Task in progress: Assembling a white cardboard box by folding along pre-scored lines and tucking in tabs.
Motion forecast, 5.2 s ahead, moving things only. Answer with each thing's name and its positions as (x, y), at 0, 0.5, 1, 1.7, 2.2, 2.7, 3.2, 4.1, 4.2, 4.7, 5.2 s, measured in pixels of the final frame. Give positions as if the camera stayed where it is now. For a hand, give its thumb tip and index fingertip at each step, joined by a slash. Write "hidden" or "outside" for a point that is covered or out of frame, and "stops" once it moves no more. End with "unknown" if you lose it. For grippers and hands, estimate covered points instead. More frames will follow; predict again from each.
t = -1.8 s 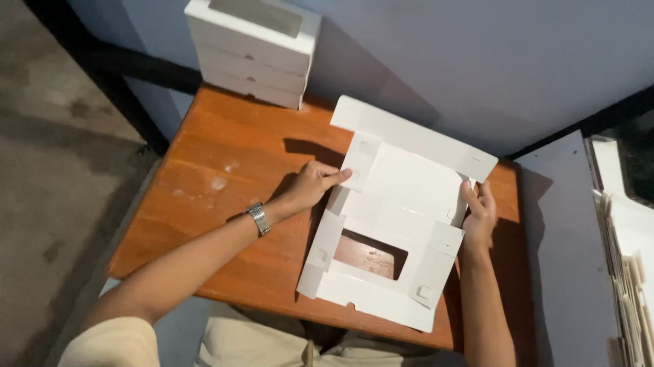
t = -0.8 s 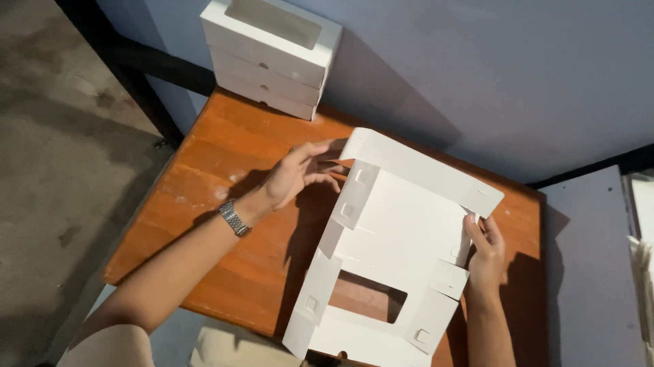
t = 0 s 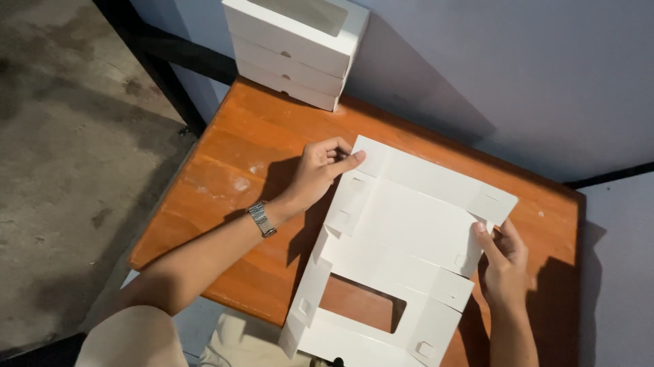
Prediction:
white cardboard box blank with window: (394, 255) (392, 277) (391, 281) (392, 285) (394, 282) (397, 272) (397, 276) (376, 288) (378, 290) (399, 247) (413, 297)
left hand: (364, 155)/(350, 170) (363, 169)/(354, 182) (358, 159)/(339, 189) (363, 172)/(340, 196) (369, 170)/(340, 196) (363, 168)/(361, 191) (364, 179)/(367, 188) (380, 181)/(370, 187) (377, 173)/(376, 190) (379, 212)/(384, 190) (387, 192)/(396, 184)
right hand: (478, 226)/(475, 204) (467, 224)/(468, 220) (463, 222)/(462, 226) (476, 219)/(473, 221) (477, 219)/(472, 220) (485, 217)/(477, 217) (526, 227)/(495, 217) (467, 224)/(461, 221) (464, 227)/(462, 232) (508, 217)/(492, 225) (492, 219)/(485, 236)

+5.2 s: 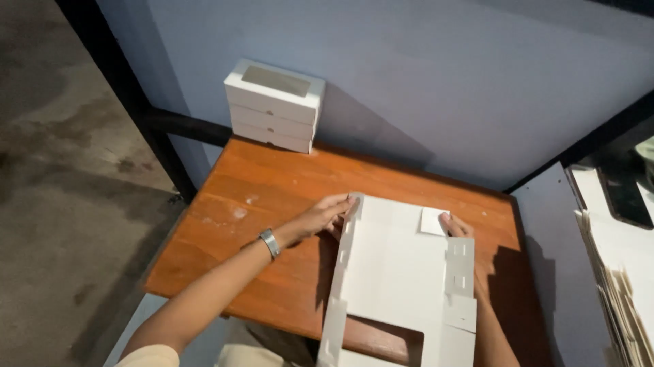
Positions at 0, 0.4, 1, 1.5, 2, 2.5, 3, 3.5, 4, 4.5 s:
white cardboard box blank with window: (393, 291) (379, 288) (361, 270) (364, 276) (357, 271) (347, 275) (357, 279) (359, 282) (350, 251) (357, 268)
left hand: (355, 200)/(363, 199) (343, 193)/(343, 212) (339, 190)/(336, 210) (348, 197)/(345, 216) (346, 193)/(321, 206) (344, 193)/(343, 214) (337, 194)/(334, 211) (336, 196)/(334, 214) (324, 163)/(323, 175) (329, 178)/(331, 192)
right hand: (442, 215)/(440, 231) (423, 216)/(430, 245) (427, 215)/(424, 238) (413, 226)/(416, 242) (413, 235)/(414, 248) (407, 236)/(407, 244) (418, 216)/(420, 240) (421, 215)/(425, 239) (408, 220)/(399, 215) (396, 233)/(400, 244)

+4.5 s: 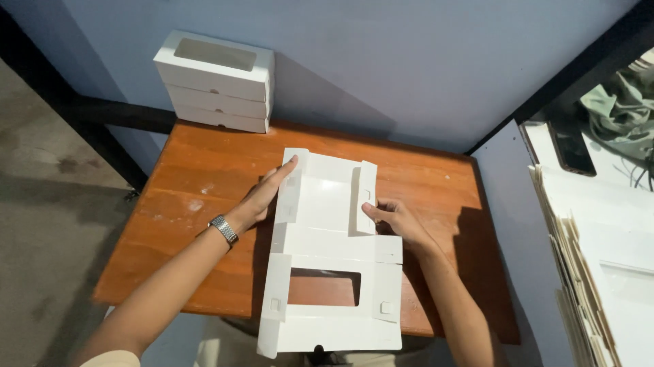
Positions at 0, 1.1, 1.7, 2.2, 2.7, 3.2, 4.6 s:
white cardboard box blank with window: (327, 247) (336, 248) (338, 247) (326, 219) (330, 222) (327, 225) (338, 230)
left hand: (288, 157)/(293, 172) (301, 177)/(298, 191) (312, 174)/(292, 184) (306, 166)/(281, 184) (303, 166)/(280, 186) (306, 169)/(281, 188) (317, 162)/(320, 183)
right hand: (363, 207)/(368, 218) (388, 192)/(392, 224) (386, 191)/(397, 216) (379, 193)/(392, 220) (378, 202)/(396, 224) (367, 209)/(386, 239) (383, 191)/(389, 221)

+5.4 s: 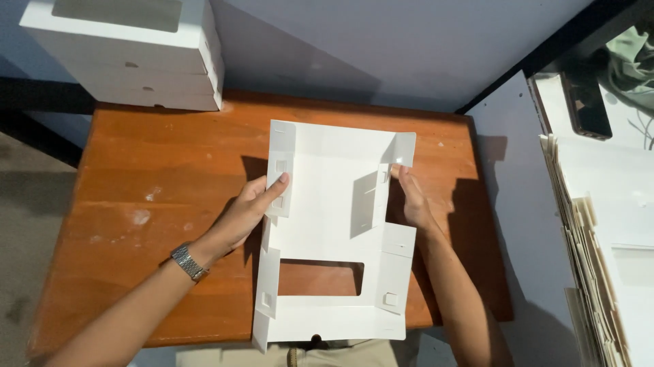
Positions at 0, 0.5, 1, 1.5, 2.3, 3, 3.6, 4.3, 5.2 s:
white cardboard box blank with window: (331, 234) (330, 247) (315, 204) (309, 200) (315, 208) (310, 208) (307, 191) (299, 174) (311, 185)
left hand: (286, 173)/(298, 190) (286, 190)/(294, 204) (272, 153)/(281, 175) (250, 158)/(261, 178) (268, 154)/(280, 180) (253, 154)/(252, 171) (253, 139)/(284, 153) (239, 135)/(239, 154) (265, 144)/(267, 163)
right hand: (408, 166)/(376, 167) (394, 166)/(395, 203) (413, 153)/(375, 169) (367, 212)/(358, 204) (360, 193)/(379, 225) (358, 203)/(372, 225) (360, 195)/(371, 223) (373, 196)/(353, 197) (365, 191)/(382, 219)

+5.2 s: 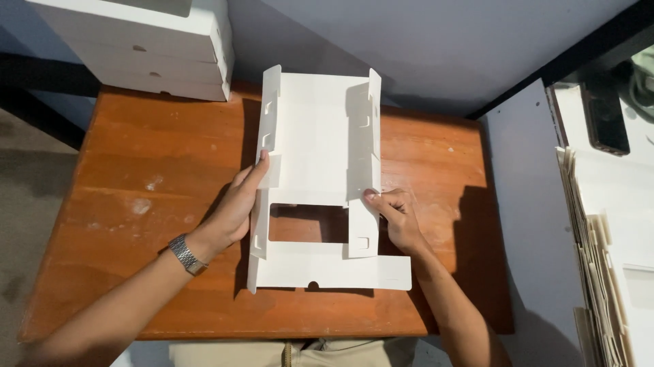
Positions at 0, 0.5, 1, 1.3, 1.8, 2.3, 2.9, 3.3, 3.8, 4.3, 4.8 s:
white cardboard box blank with window: (317, 183) (310, 183) (311, 185) (310, 181) (305, 178) (307, 180) (309, 174) (310, 171) (314, 174) (298, 193) (281, 171)
left hand: (273, 139)/(274, 158) (263, 137)/(257, 155) (266, 135)/(255, 156) (262, 134)/(254, 154) (266, 126)/(257, 150) (265, 131)/(256, 153) (274, 122)/(266, 145) (273, 127)/(272, 146) (270, 137)/(259, 151) (232, 121)/(236, 130) (195, 121)/(197, 128)
right hand: (371, 193)/(387, 222) (354, 212)/(374, 245) (346, 229)/(369, 253) (346, 229)/(376, 254) (344, 234)/(371, 255) (345, 253)/(358, 266) (353, 225)/(379, 249) (360, 203)/(390, 235) (371, 180)/(380, 211) (421, 163)/(386, 189) (380, 212)/(385, 197)

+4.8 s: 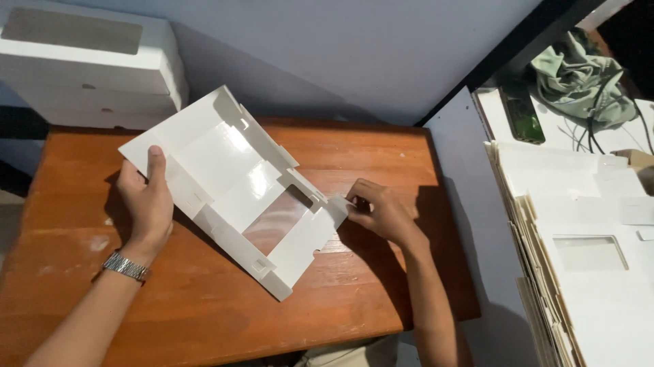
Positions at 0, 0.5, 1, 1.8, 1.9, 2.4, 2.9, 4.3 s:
white cardboard box blank with window: (245, 192) (237, 192) (240, 180) (234, 180) (237, 179) (240, 173) (244, 175) (290, 238)
left hand: (154, 152)/(156, 159) (152, 150)/(154, 157) (159, 143)/(176, 143) (146, 145)/(174, 135) (150, 145)/(181, 138) (153, 143)/(181, 131) (182, 154)/(198, 152) (253, 204)/(225, 167)
right hand: (345, 220)/(347, 205) (333, 223)/(334, 216) (332, 225)/(350, 225) (337, 214)/(341, 231) (339, 211)/(346, 228) (340, 200)/(345, 221) (333, 206)/(349, 225) (330, 199)/(341, 170)

